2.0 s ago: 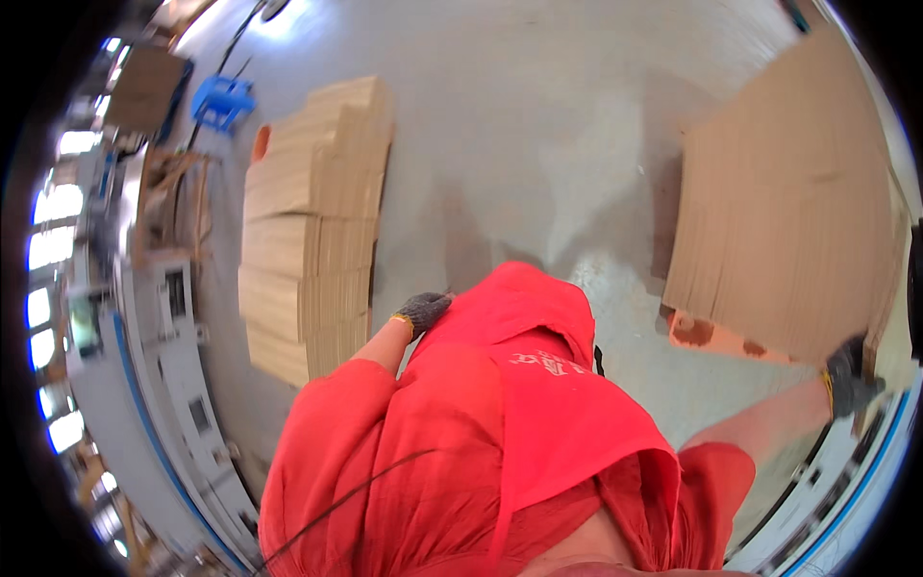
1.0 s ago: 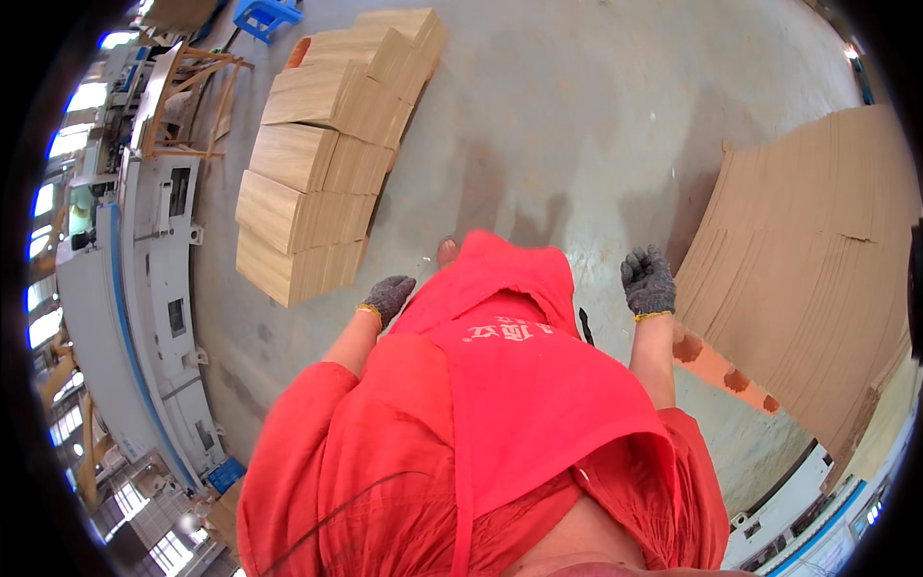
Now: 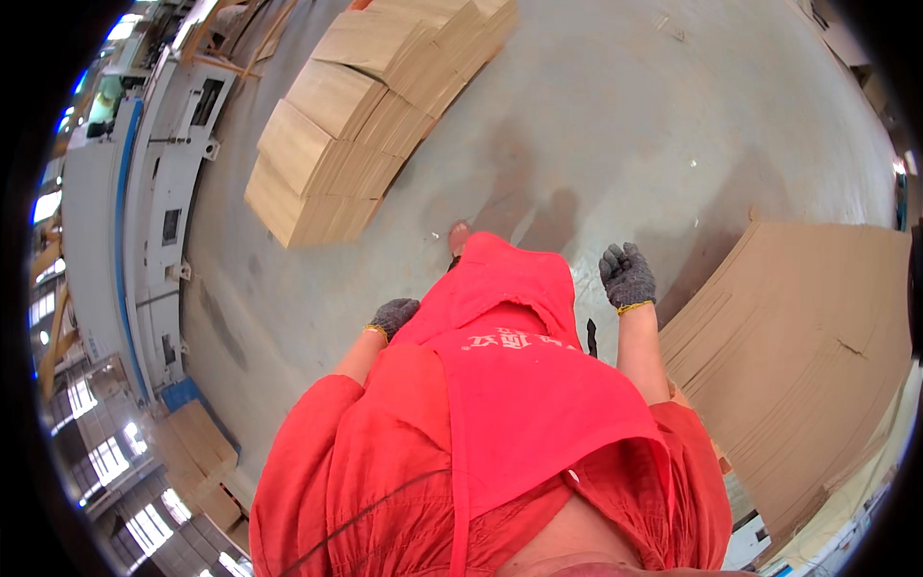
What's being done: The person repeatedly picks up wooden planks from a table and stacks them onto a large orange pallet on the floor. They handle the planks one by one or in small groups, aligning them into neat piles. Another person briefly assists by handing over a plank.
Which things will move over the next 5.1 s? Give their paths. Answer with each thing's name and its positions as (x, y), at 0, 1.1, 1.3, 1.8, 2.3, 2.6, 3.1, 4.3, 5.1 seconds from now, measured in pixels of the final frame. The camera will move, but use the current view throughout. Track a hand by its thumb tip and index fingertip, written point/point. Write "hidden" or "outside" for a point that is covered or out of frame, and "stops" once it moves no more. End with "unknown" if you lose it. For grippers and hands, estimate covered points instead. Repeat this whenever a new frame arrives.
left hand: (417, 307)/(415, 306) (398, 333)/(399, 325) (397, 304)/(394, 304) (368, 278)/(367, 284) (360, 279)/(361, 278) (389, 321)/(387, 315) (418, 316)/(423, 317) (406, 337)/(410, 340) (295, 349)/(300, 349)
right hand: (629, 243)/(620, 247) (599, 252)/(586, 255) (603, 265)/(594, 266) (537, 264)/(528, 266) (519, 230)/(516, 235) (564, 251)/(567, 256) (550, 222)/(557, 219) (542, 222)/(551, 222) (361, 226)/(376, 241)

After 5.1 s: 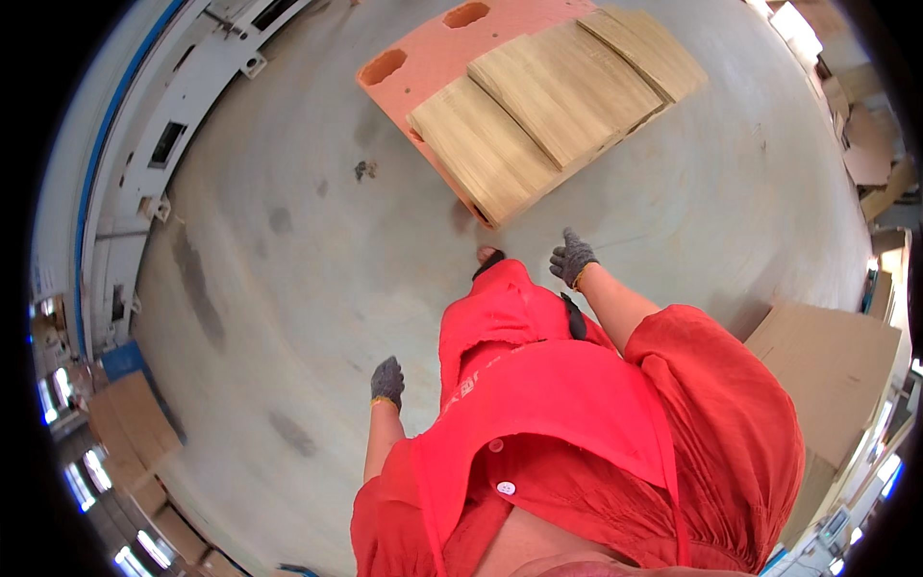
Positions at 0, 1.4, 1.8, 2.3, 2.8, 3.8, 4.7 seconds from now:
left hand: (393, 359)/(397, 360) (400, 145)/(405, 141) (335, 101)/(334, 110) (266, 88)/(267, 97) (248, 30)/(253, 24) outside outside
right hand: (568, 229)/(556, 248) (542, 217)/(552, 233) (551, 257)/(568, 279) (426, 110)/(425, 118) outside outside outside

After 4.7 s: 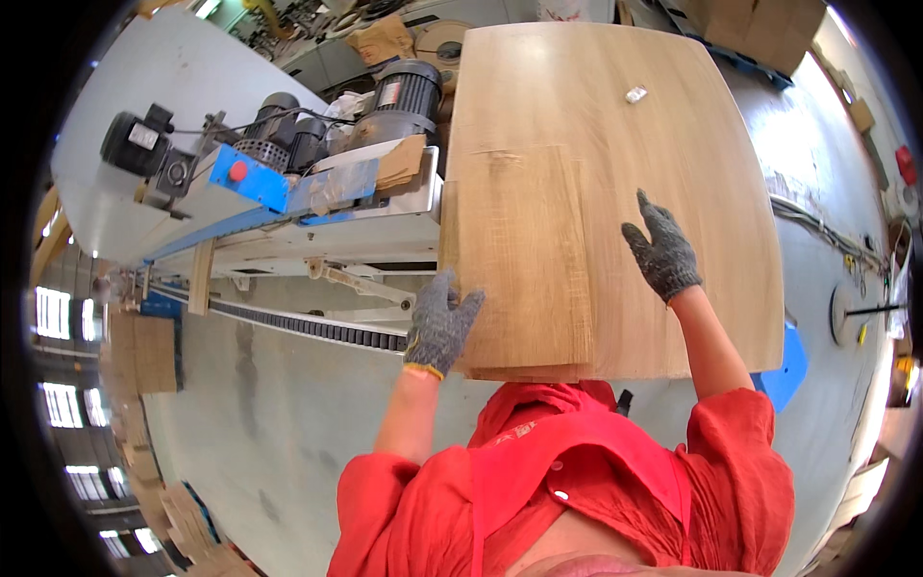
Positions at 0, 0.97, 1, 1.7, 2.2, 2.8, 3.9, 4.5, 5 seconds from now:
light oak plank: (519, 257) (567, 296) (570, 295) (685, 337) (745, 331) (821, 297) (805, 307) (843, 252) (772, 140)
small bundle of oak planks: (531, 267) (558, 306) (560, 306) (660, 323) (709, 307) (776, 309) (798, 295) (806, 319) (755, 310)
left hand: (474, 297)/(447, 274) (482, 379)/(478, 370) (479, 380)/(480, 368) (592, 387)/(579, 376) (632, 358)/(588, 363) (761, 281)/(750, 246) (762, 275)/(752, 243) (621, 438)/(590, 431) (620, 432)/(588, 433)
right hand: (627, 229)/(643, 197) (588, 225)/(587, 216) (592, 226)/(592, 217) (736, 266)/(730, 253) (762, 278)/(756, 258) (797, 257)/(790, 256) (793, 331)/(786, 327) (814, 275)/(800, 291) (739, 166)/(722, 167)

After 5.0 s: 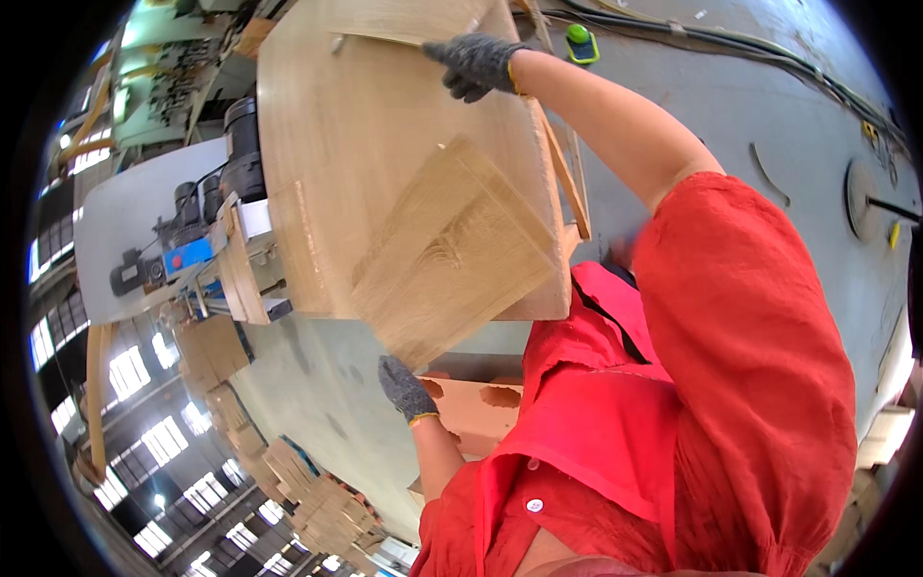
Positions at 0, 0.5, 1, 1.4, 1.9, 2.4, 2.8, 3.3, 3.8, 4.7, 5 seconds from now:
light oak plank: (404, 17) (427, 22) stops
small bundle of oak planks: (454, 257) (443, 272) (441, 278) (442, 284) (491, 306) (454, 301) (423, 289) (437, 270) (443, 278) (446, 256) (445, 258)
light oak plank: hidden hidden hidden hidden (557, 222) (529, 204) (413, 97) (424, 16) stops
left hand: (392, 359)/(382, 356) (356, 336)/(373, 331) (354, 334)/(376, 327) (398, 354)/(403, 348) (454, 381)/(452, 374) (437, 384)/(442, 373) (417, 374)/(423, 361) (402, 330)/(396, 324) (385, 329)/(395, 318) (408, 341)/(356, 324) (404, 323)/(369, 317)
right hand: (426, 63)/(430, 67) (449, 287)/(449, 226) (564, 178)/(561, 150) (525, 262)/(517, 220) (582, 254)/(578, 264) (560, 194)/(550, 185) (552, 22)/(544, 23) (513, 66)/(516, 40) (470, 216)/(478, 158) (501, 229)/(488, 165) (506, 237)/(490, 181)

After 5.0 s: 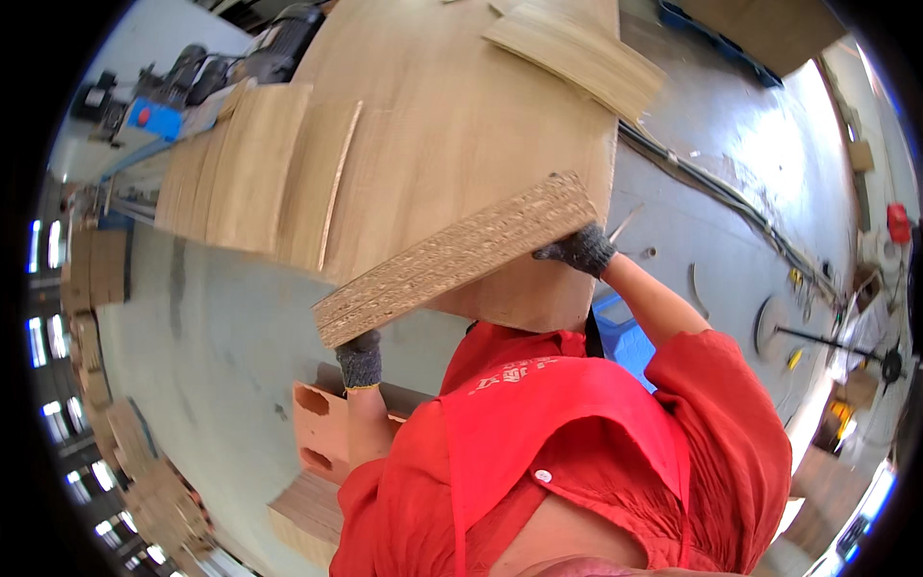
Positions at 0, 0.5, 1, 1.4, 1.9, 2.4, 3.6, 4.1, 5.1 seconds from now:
small bundle of oak planks: (456, 260) (450, 372) (464, 483) (468, 529) (473, 546) outside (471, 557) (468, 560) (476, 540)
left hand: (374, 311)/(333, 292) (384, 447)/(401, 405) (466, 524)/(474, 502) (506, 557)/(518, 529) (527, 569)/(536, 542) (553, 573)/(544, 556) (493, 544)/(485, 536) (485, 547)/(481, 540) outside
right hand: (534, 261)/(537, 209) (504, 359)/(492, 280) (429, 444)/(409, 426) (415, 514)/(401, 497) (422, 544)/(405, 525) outside (464, 538)/(475, 538) (455, 543)/(461, 532) (471, 539)/(474, 523)

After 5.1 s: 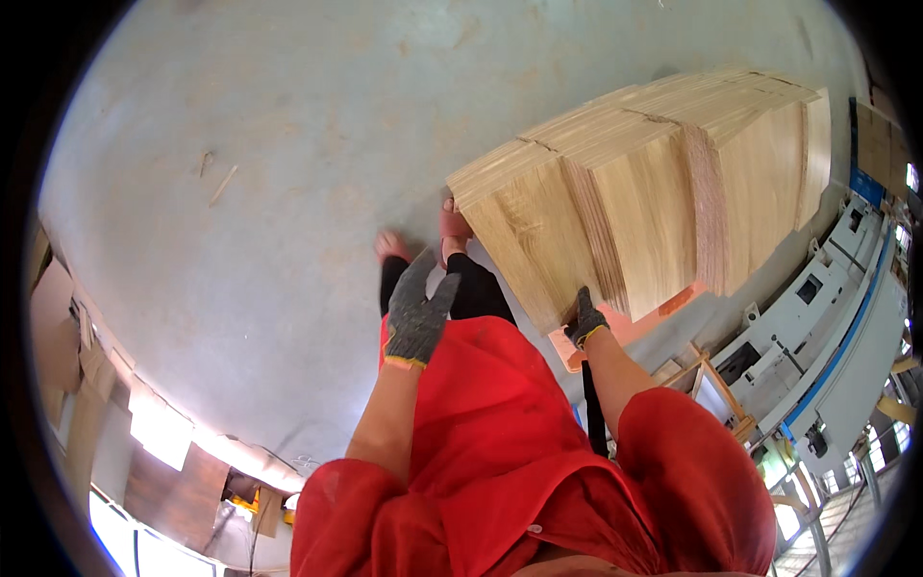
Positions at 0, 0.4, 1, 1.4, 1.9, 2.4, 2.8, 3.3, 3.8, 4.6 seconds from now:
small bundle of oak planks: (528, 242) (537, 251) (536, 259) (522, 260) stops
bundle of larger oak planks: (757, 195) (757, 195) (757, 195) (757, 195) (757, 195) (741, 212) (735, 214) (733, 249) (662, 380) (565, 313)
left hand: (452, 285)/(432, 258) (520, 230)/(499, 186) (515, 244)/(499, 193) (499, 239)/(486, 187) (515, 144)/(504, 128) (744, 162)/(712, 121) (724, 133)/(707, 109) (739, 153)/(729, 138) (655, 388)/(663, 342) (543, 286)/(519, 261)
right hand: (572, 290)/(575, 302) (583, 304)/(575, 310) (576, 314)/(578, 322) (569, 303)/(572, 324) (616, 330)/(601, 335) (742, 260)/(726, 248) (740, 264)/(726, 250) (736, 296)/(732, 279) (641, 412)/(634, 402) (566, 340)/(572, 336)

